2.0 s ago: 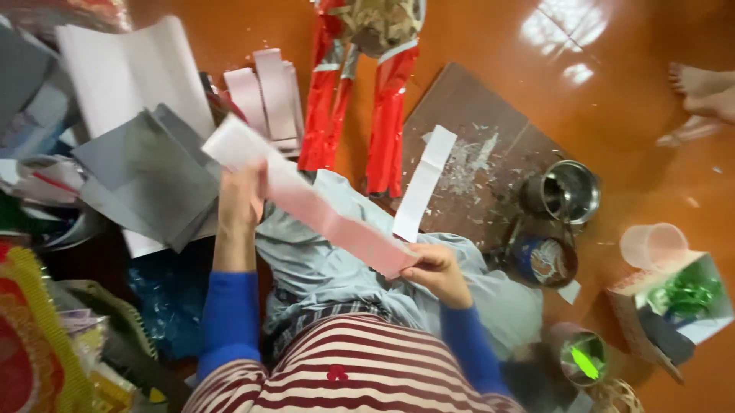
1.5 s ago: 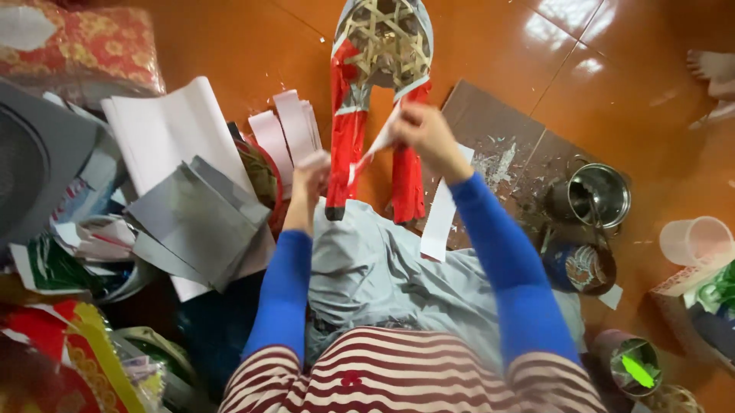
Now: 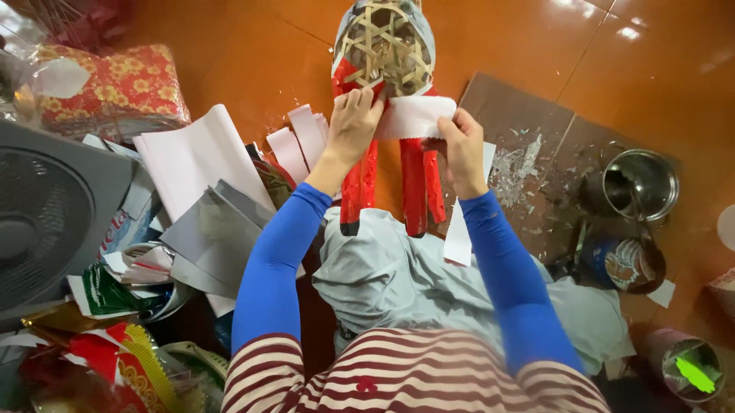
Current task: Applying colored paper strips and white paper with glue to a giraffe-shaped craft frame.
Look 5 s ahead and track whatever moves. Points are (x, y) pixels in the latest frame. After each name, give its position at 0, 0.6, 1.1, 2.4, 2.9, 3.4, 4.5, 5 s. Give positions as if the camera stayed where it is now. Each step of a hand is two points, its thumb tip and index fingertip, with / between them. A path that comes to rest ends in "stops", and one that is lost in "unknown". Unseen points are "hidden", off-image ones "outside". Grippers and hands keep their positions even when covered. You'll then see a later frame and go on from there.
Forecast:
woven bamboo giraffe frame with red legs: (385, 80) (395, 74) (405, 81) (417, 93) (420, 95) (420, 97) (412, 93) (409, 138)
red paper strip with white back: (408, 117) (374, 89) (365, 89) (379, 97) (382, 102) (380, 105) hidden hidden
red paper strip with white back: (462, 224) (462, 224) (462, 224) (462, 224) (462, 224) (462, 224) (462, 224) (473, 185)
left hand: (376, 110)/(381, 94) (375, 120)/(378, 96) (349, 98)/(349, 87) (365, 75)/(363, 70) (365, 87)/(367, 66) (356, 89)/(373, 78) (372, 222)/(359, 188) (357, 261)/(365, 250)
right hand: (441, 115)/(433, 112) (380, 71)/(380, 79) (402, 100)/(401, 82) (392, 96)/(388, 103) (395, 97)/(390, 103) (394, 93)/(389, 102) (420, 221)/(448, 183) (445, 241)/(454, 225)

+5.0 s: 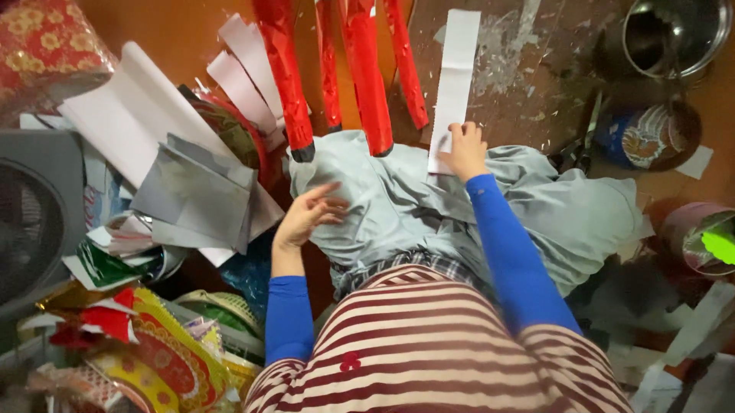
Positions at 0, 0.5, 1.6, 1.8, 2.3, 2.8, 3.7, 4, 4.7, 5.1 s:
red paper strip with white back: (455, 89) (466, 94) (449, 127) (449, 125) (437, 109) (442, 97) (448, 96) (449, 108) (460, 119) (468, 126)
long glue brush: (672, 63) hidden (650, 100) (538, 167) (447, 100) (443, 174) (499, 179) (506, 163) (486, 76) (663, 56)
left hand: (327, 201)/(338, 181) (433, 136)/(437, 143) (442, 159)/(435, 137) (437, 163)/(438, 135) (439, 165)/(446, 158) (434, 119)/(447, 120) (432, 119)/(453, 118) (429, 139)/(448, 138) (438, 162)/(452, 165) (449, 163)/(462, 163)
right hand: (436, 150)/(447, 128) (439, 146)/(444, 143) (618, 135)/(616, 128) (535, 173)/(542, 148) (468, 152)/(476, 112) (468, 228)/(468, 202) (489, 229)/(496, 226) (502, 204)/(509, 201) (490, 109)/(499, 101) (634, 74)/(628, 71)

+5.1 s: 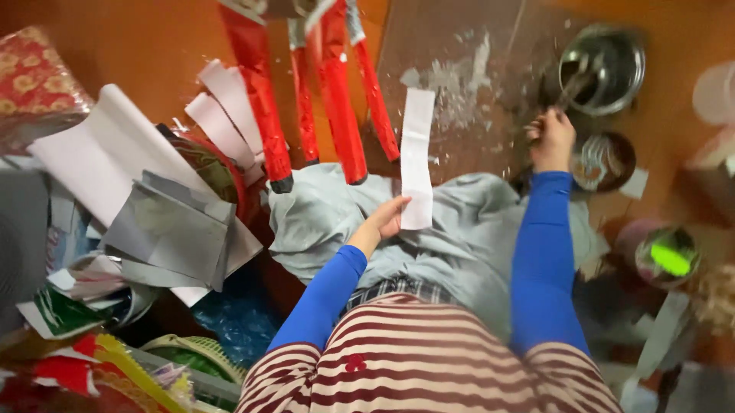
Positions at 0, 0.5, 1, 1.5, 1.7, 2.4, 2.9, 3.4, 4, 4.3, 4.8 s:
woven bamboo giraffe frame with red legs: (322, 52) (322, 52) (247, 7) (223, 52) (218, 66) (203, 75) (212, 69) (245, 51) (241, 42) (253, 46) (245, 45)
red paper strip with white back: (416, 158) (465, 145) (492, 136) (374, 94) (356, 125) (292, 104) (278, 89) (291, 93) (328, 63) (320, 74) (316, 80)
long glue brush: (571, 92) (539, 105) stops
left hand: (409, 196)/(422, 195) (443, 142)/(469, 138) (332, 132)/(360, 126) (328, 196)/(340, 177) (298, 160)/(339, 159) (288, 104)/(307, 96) (270, 101)/(287, 80) (276, 88)/(287, 68) (329, 102)/(287, 49) (333, 105)/(282, 58) (328, 105)/(276, 61)
right hand: (553, 107)/(548, 106) (531, 155)/(495, 155) (500, 145)/(503, 130) (381, 107)/(377, 88) (349, 130)/(342, 112) (278, 95)/(281, 96) (270, 130)/(255, 115) (293, 102)/(291, 92) (351, 55)/(345, 47) (343, 48)/(338, 45) (349, 38)/(345, 40)

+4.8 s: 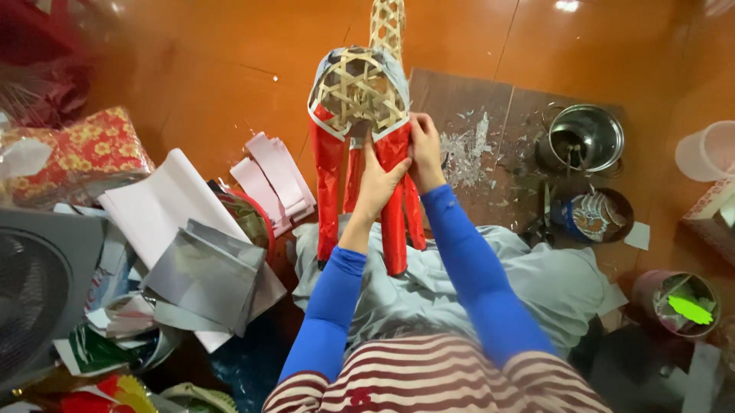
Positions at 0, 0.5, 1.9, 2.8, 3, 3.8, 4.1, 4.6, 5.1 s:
woven bamboo giraffe frame with red legs: (361, 109) (332, 118) (284, 112) (296, 129) (296, 142) stops
red paper strip with white back: (393, 142) (385, 157) hidden hidden hidden hidden hidden hidden hidden
pale pink-backed paper strip: hidden hidden hidden hidden (253, 192) (268, 190) (263, 189) (252, 185) (229, 186)
left hand: (410, 158)/(367, 126) (410, 164)/(365, 133) (359, 231)/(331, 196) (303, 237)/(304, 221) (278, 235)/(277, 230) (280, 221)/(274, 220) (275, 218)/(272, 219) (266, 209)/(264, 211) (236, 206)/(227, 196)
right hand: (418, 113)/(413, 115) (363, 130)/(387, 69) (400, 231)/(408, 173) (431, 225)/(427, 215) (443, 215)/(443, 223) (426, 250)/(424, 238) (431, 243)/(432, 234) stops

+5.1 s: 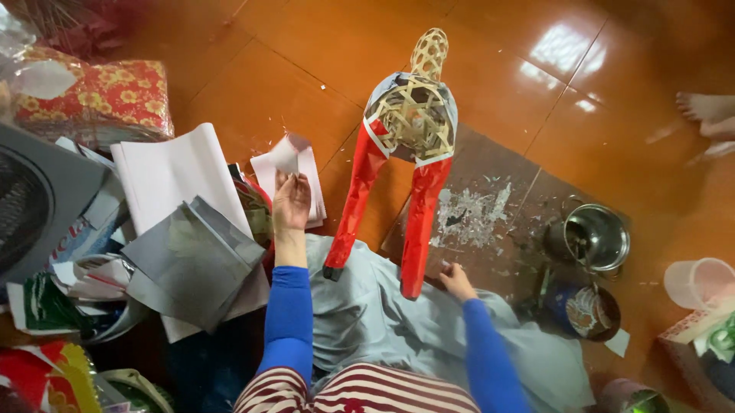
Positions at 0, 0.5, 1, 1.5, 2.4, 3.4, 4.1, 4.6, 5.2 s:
pale pink-backed paper strip: (289, 158) (482, 252) (518, 272) (510, 277) (500, 266) (491, 280) (493, 289) (500, 293) (490, 300)
left hand: (291, 178)/(286, 167) (453, 269)/(472, 238) (474, 315)/(490, 290) (452, 321)/(450, 320) (504, 281)/(519, 267) (503, 299)/(510, 301) (493, 307)/(501, 313) (511, 307)/(507, 322) (490, 265)/(508, 255)
right hand: (440, 273)/(445, 271) (491, 285)/(480, 272) (536, 257)/(518, 240) (521, 264)/(509, 258) (529, 278)/(528, 258) (505, 288)/(504, 281) (495, 294)/(495, 288) (507, 295)/(505, 295) (468, 323)/(459, 317)

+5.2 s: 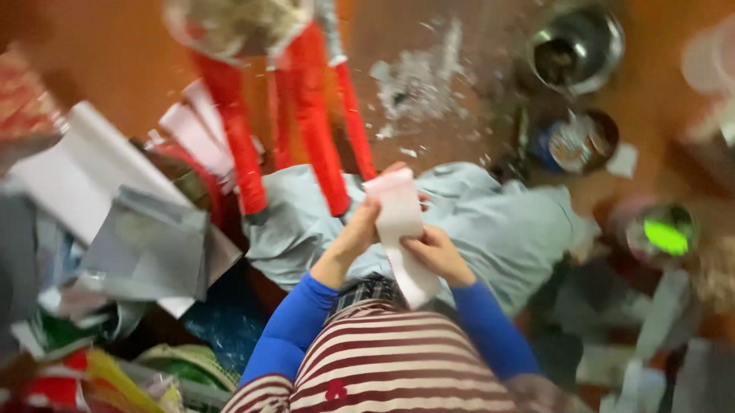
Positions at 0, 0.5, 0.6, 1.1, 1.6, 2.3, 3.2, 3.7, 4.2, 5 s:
pale pink-backed paper strip: (402, 229) (383, 214) (384, 220) (389, 205) (390, 218) (391, 216) (399, 220) stops
black-handled scissors: (520, 143) (520, 143) (520, 143) (521, 122) (524, 106) (523, 105) (490, 154) (494, 138) (497, 139) (490, 154)
left hand: (376, 203)/(407, 171) (378, 193)/(391, 192) (381, 199)/(395, 200) (386, 194)/(406, 177) (400, 203)/(415, 184) (396, 204)/(405, 193) (399, 209)/(412, 193) (397, 213)/(413, 196) (401, 216)/(416, 195) (403, 217)/(412, 194)
right hand: (406, 242)/(398, 236) (429, 209)/(430, 201) (460, 173)/(462, 171) (508, 144)/(515, 140) (505, 135)/(528, 106) (503, 128)/(523, 116) (495, 156)/(507, 150) (496, 140)/(505, 139) (496, 134)/(511, 136) (506, 167)/(518, 166)

